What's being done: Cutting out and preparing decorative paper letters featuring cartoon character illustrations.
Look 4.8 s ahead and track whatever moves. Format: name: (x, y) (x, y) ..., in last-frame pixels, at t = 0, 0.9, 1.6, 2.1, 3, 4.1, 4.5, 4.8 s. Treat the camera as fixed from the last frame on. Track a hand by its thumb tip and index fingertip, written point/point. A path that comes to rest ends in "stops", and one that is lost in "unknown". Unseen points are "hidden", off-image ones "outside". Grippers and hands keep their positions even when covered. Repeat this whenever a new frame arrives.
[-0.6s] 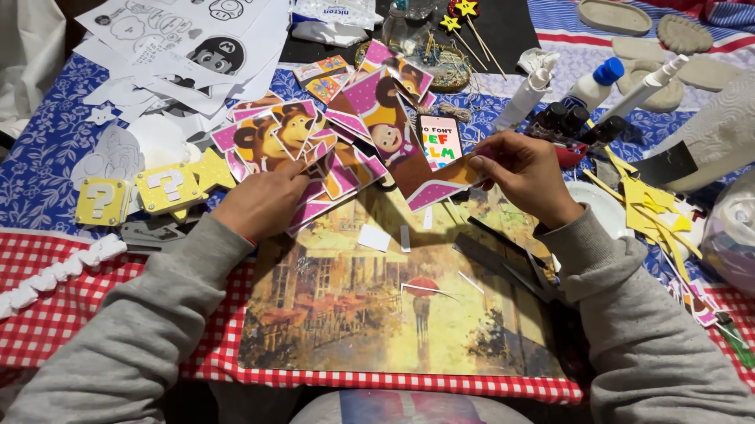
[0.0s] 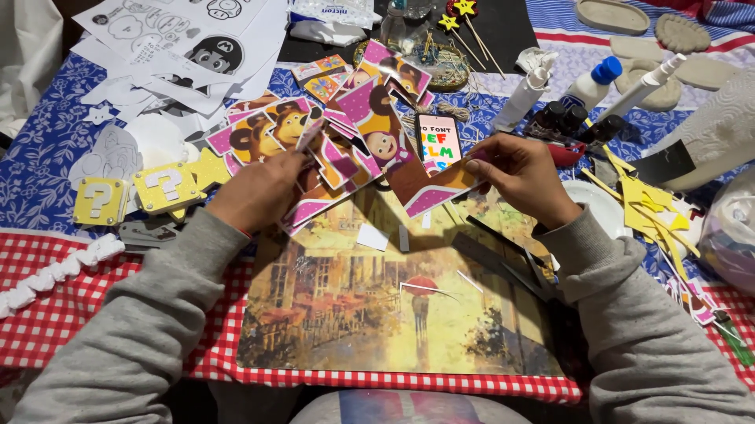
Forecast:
cartoon paper letter L: (410, 179) (350, 181) (338, 169) (362, 175) stops
cartoon paper letter I: (264, 144) (250, 72) (262, 149) (276, 164) (275, 160) (436, 260) stops
bunch of cartoon paper letters with Z: (295, 137) (261, 78) (289, 145) (298, 162) stops
left hand: (289, 181)/(293, 164) (236, 113)/(241, 86) (292, 190)/(296, 169) (261, 192)/(257, 169) (265, 203)/(271, 185) (410, 364)/(414, 339) (406, 356)/(407, 335) (408, 355)/(407, 335)
right hand: (472, 164)/(470, 157) (395, 151)/(397, 154) (344, 171)/(357, 148) (493, 278)/(490, 264) (557, 314)/(553, 291) (449, 174)/(451, 158) (470, 155)/(467, 138) (477, 149)/(472, 133)

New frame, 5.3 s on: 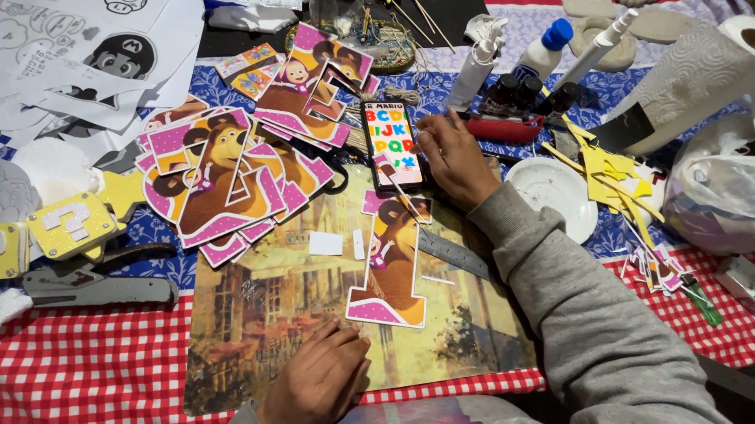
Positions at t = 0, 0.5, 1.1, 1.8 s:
cartoon paper letter I: (392, 259) (392, 259) (390, 261) (390, 322)
wooden stick with pink paper tip: (399, 190) (399, 190) (401, 183) (448, 202)
left hand: (368, 362)/(364, 344) (366, 363)/(361, 343) (385, 381)/(380, 319) (382, 407)/(374, 379)
right hand: (422, 133)/(420, 125) (419, 135)/(416, 124) (419, 200)/(430, 193) (459, 225)/(473, 222)

